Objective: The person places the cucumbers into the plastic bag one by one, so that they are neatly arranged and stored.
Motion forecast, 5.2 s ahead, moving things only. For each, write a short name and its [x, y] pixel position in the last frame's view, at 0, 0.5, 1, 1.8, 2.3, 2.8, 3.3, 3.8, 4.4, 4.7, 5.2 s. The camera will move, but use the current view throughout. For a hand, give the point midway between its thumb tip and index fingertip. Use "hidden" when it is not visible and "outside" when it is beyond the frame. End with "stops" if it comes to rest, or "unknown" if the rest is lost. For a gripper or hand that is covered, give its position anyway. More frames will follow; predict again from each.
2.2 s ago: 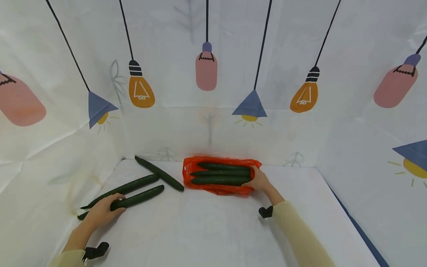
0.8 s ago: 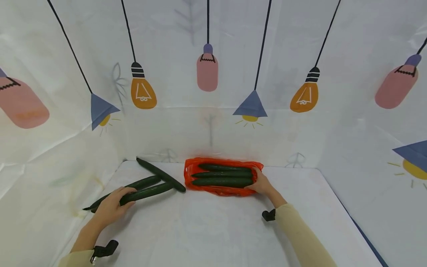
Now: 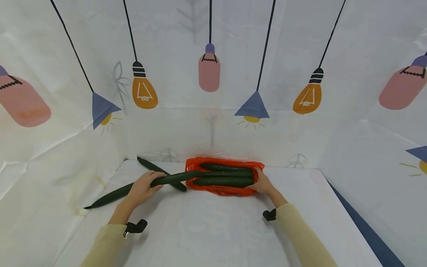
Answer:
dark green cucumber: [163, 180] [186, 174] [200, 171] [222, 167] [229, 168] [226, 172] stops
left hand: [163, 183] [184, 177] [199, 173] [224, 166] [230, 167] [227, 172] [226, 169] [226, 170] [225, 171] [224, 171] [220, 169]

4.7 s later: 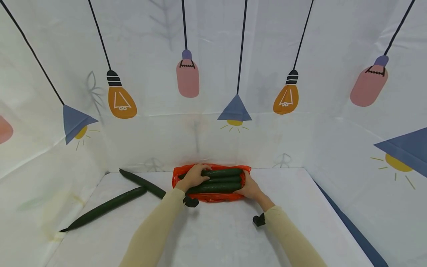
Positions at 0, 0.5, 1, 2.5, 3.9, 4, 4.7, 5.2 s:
dark green cucumber: [105, 208] [105, 208] [105, 208] [105, 208] [119, 194] [123, 191] [143, 185] [159, 181]
left hand: [211, 176] [206, 174] [184, 171] [116, 192] [130, 191] [133, 189] [154, 185] [170, 181]

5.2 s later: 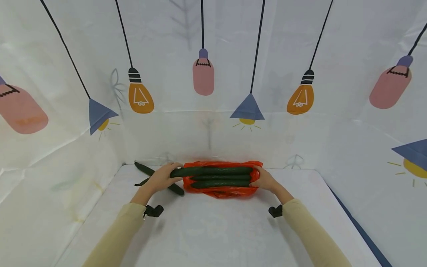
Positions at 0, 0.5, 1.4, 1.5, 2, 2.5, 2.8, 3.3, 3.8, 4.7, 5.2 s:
dark green cucumber: [173, 174] [187, 170] [207, 168] [210, 168] [223, 173] [223, 176] stops
left hand: [182, 175] [195, 169] [222, 169] [226, 170] [236, 174] [236, 177] [234, 179] [234, 179] [231, 178] [214, 179] [201, 180]

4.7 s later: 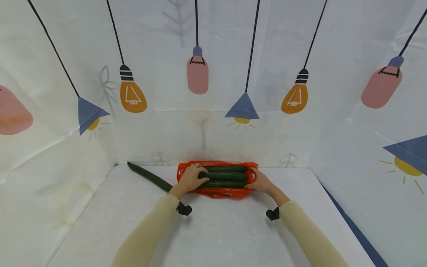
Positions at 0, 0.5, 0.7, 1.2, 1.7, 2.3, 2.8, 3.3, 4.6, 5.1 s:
dark green cucumber: [153, 178] [153, 178] [153, 178] [153, 178] [153, 178] [149, 183] [139, 192] [138, 188] [176, 161] [193, 160]
left hand: [209, 179] [196, 180] [187, 180] [170, 181] [168, 183] [160, 191] [150, 196] [149, 188] [186, 162] [203, 161]

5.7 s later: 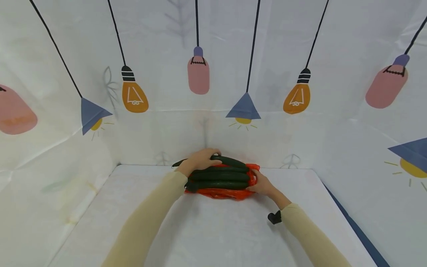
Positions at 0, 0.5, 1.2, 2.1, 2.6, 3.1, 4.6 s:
dark green cucumber: [211, 159] [222, 161] [225, 167] [220, 169] stops
left hand: [222, 161] [234, 163] [237, 168] [230, 170] [228, 170] [226, 169] [165, 164]
right hand: [250, 180] [249, 180] [249, 180] [251, 178] [251, 179] [248, 178] [258, 170]

